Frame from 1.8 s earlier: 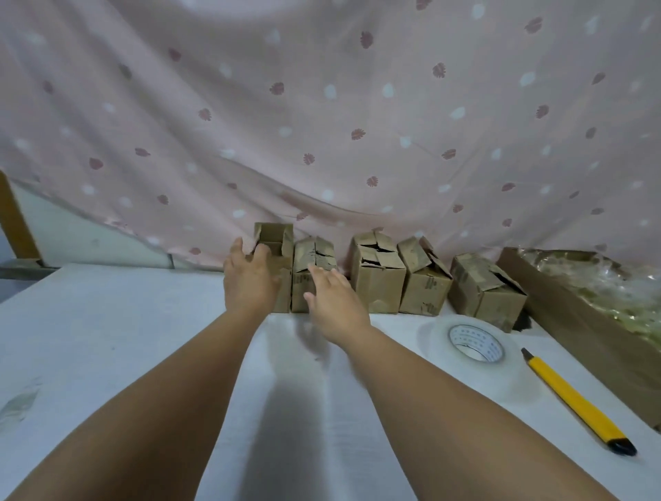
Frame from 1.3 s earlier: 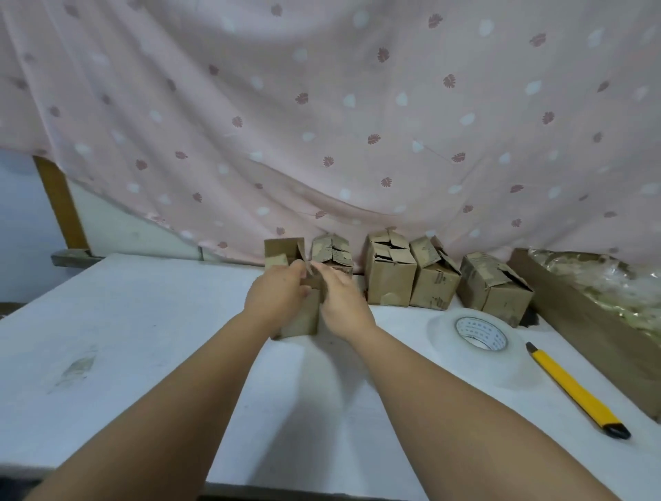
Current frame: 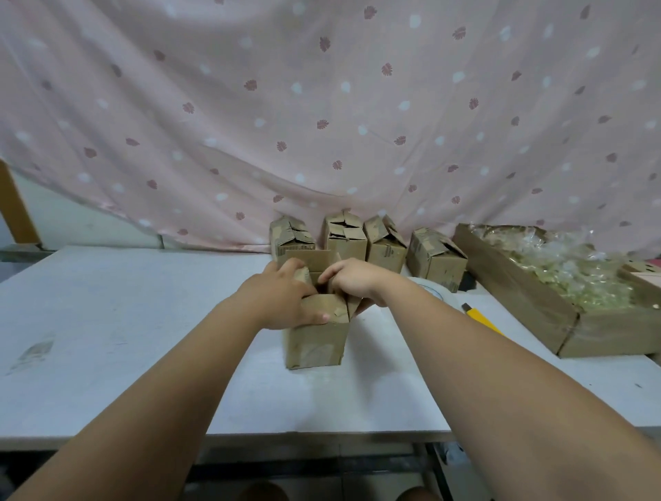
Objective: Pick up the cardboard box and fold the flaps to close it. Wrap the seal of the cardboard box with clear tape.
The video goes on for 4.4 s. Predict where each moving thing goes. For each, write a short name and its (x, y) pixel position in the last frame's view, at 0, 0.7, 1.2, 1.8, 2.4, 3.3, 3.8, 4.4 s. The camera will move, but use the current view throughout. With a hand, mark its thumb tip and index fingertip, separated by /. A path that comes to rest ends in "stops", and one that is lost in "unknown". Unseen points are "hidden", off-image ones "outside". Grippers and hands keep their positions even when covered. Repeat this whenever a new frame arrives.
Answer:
small brown cardboard box: (315, 320) (311, 315) (314, 316) (313, 316) (335, 314) (353, 314) (376, 328) (365, 332)
roll of clear tape: (432, 292) (432, 292) (432, 292) (432, 292) (432, 292) (417, 275) (412, 233) (379, 242)
left hand: (330, 313)/(323, 291) (306, 295)/(288, 278) (300, 290)/(293, 244) (331, 305)/(298, 263) (341, 300)/(338, 284) (351, 301)/(360, 288) (381, 293)/(384, 296) (343, 256)/(355, 276)
right hand: (340, 286)/(316, 282) (330, 298)/(319, 241) (329, 284)/(311, 273) (321, 283)/(311, 279) (389, 284)/(388, 273) (406, 272)/(415, 294) (391, 232)/(395, 236) unknown

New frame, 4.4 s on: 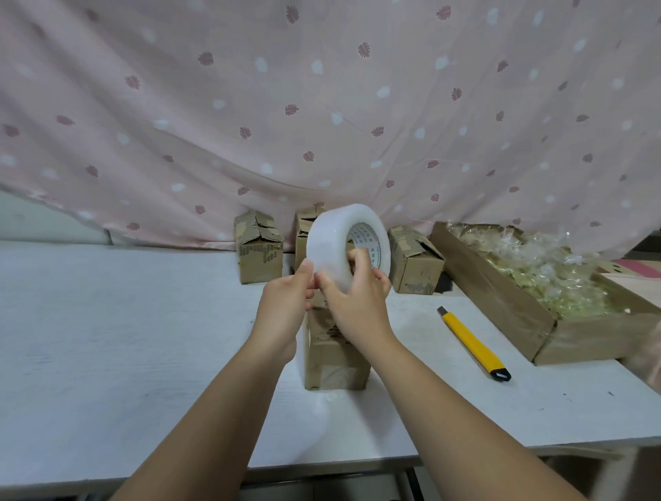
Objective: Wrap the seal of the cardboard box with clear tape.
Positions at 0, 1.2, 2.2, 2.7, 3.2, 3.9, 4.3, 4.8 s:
roll of clear tape: (348, 248) (329, 261) (308, 268) (298, 282) (301, 275) (345, 219) (366, 253) (318, 242)
left hand: (309, 260)/(322, 283) (296, 285)/(295, 279) (305, 288)/(290, 278) (292, 284)/(299, 286) (263, 249)/(267, 241) (288, 245)/(286, 240) (301, 274)/(311, 269) (302, 277)/(305, 258)

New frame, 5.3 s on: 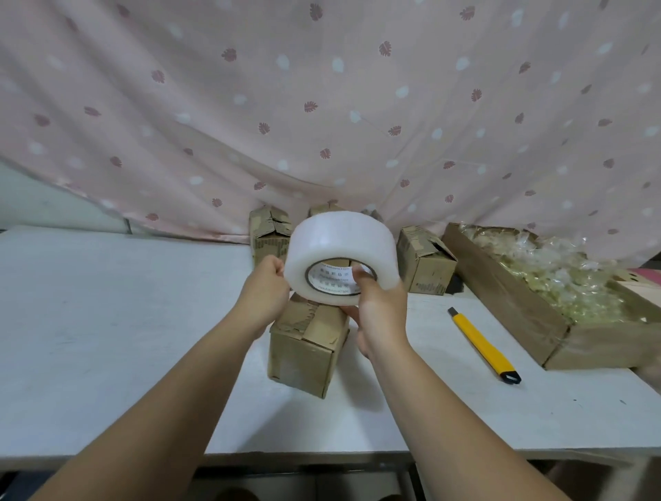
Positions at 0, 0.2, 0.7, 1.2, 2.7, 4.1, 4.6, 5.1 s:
small brown cardboard box: (308, 346) (308, 346) (308, 346) (308, 346) (319, 350) (325, 348) (329, 341) (330, 340)
roll of clear tape: (341, 258) (329, 263) (313, 261) (352, 264) (345, 267) (356, 267) (408, 295) (407, 331)
left hand: (290, 277)/(292, 278) (283, 294)/(290, 288) (278, 309)/(290, 299) (274, 295)/(279, 296) (289, 326)/(291, 308) (344, 319)/(322, 293) (346, 319)/(315, 276) (346, 322)/(309, 280)
right hand: (349, 267)/(358, 257) (338, 269)/(353, 259) (325, 274)/(340, 263) (373, 267)/(395, 269) (357, 268)/(375, 262) (370, 270)/(383, 258) (423, 293)/(429, 275) (424, 330)/(430, 308)

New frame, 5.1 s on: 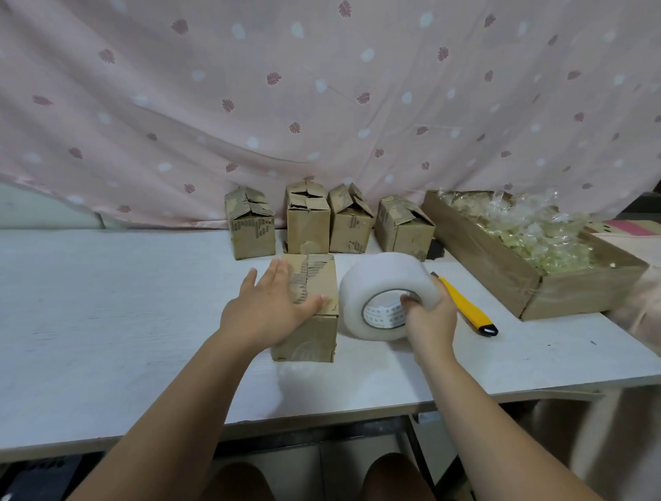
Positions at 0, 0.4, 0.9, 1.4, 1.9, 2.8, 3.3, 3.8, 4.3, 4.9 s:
small brown cardboard box: (308, 310) (308, 309) (324, 309) (313, 316) (311, 314) (311, 315) (310, 314) (311, 307) (306, 307) (287, 322)
roll of clear tape: (387, 296) (381, 297) (352, 243) (338, 245) (346, 245) (357, 243) (384, 270) (382, 283) (361, 244) (300, 246)
left hand: (325, 292)/(286, 256) (343, 298)/(315, 256) (304, 290)/(294, 265) (315, 298)/(291, 286) (318, 293)/(266, 258) (321, 302)/(290, 261) (321, 303)/(288, 261) (318, 289)/(313, 271) (281, 304)/(286, 299) (301, 299)/(274, 258)
right hand: (403, 294)/(407, 272) (397, 293)/(406, 271) (367, 235)/(378, 231) (347, 256)/(343, 261) (350, 254)/(347, 260) (370, 242)/(368, 243) (390, 262)/(397, 260) (395, 273)/(403, 269) (377, 229)/(386, 221) (304, 259)/(315, 246)

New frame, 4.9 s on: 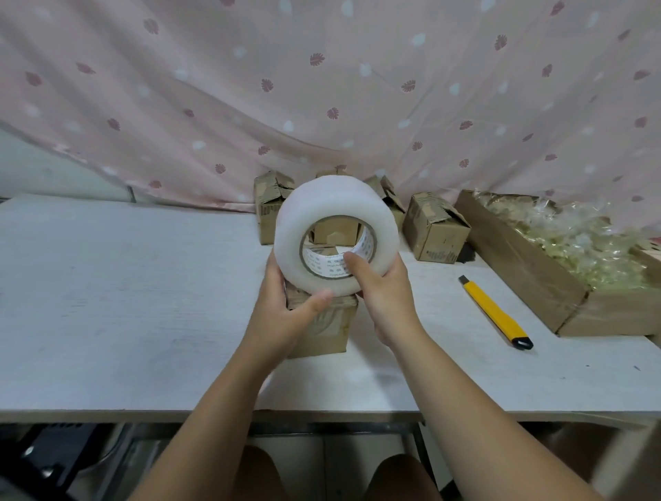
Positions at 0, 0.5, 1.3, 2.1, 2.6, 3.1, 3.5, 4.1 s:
small brown cardboard box: (320, 315) (319, 306) (320, 299) (323, 288) (328, 310) (328, 309) (328, 304) (332, 303)
roll of clear tape: (336, 237) (365, 231) (397, 284) (384, 252) (340, 241) (356, 239) (380, 238) (392, 235)
left hand: (334, 292)/(307, 246) (335, 292)/(297, 232) (332, 287)/(333, 267) (338, 277)/(306, 239) (335, 295)/(313, 262) (327, 297)/(307, 254) (330, 296)/(310, 256) (331, 299)/(313, 260)
right hand: (340, 250)/(349, 238) (381, 239)/(385, 233) (407, 285)/(412, 275) (400, 246)/(422, 226) (335, 266)/(349, 245) (366, 261)/(371, 238) (390, 252)/(400, 228) (404, 234)/(416, 211)

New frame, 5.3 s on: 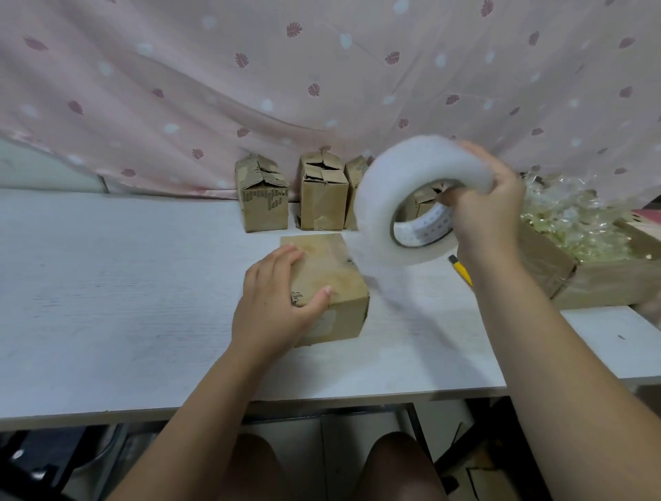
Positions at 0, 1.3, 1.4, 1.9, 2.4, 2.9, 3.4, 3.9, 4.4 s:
small brown cardboard box: (325, 289) (349, 298) (348, 302) (374, 310) (378, 314) (382, 318) (385, 322) stops
roll of clear tape: (421, 200) (428, 193) (428, 193) (437, 187) (440, 195) (440, 204) (432, 201) (417, 206) (402, 229)
left hand: (329, 281)/(305, 245) (342, 243)/(357, 220) (357, 248)/(356, 213) (368, 259)/(345, 279) (372, 258)/(373, 256) (375, 263)/(384, 253) (420, 298)/(401, 272) (397, 281)/(399, 290) (400, 296)/(388, 265)
right hand: (437, 199)/(437, 150) (443, 186)/(447, 139) (444, 186)/(449, 141) (452, 180)/(458, 147) (452, 188)/(456, 158) (454, 197)/(460, 165) (442, 189)/(440, 159) (431, 190)/(425, 157) (403, 219)/(405, 190)

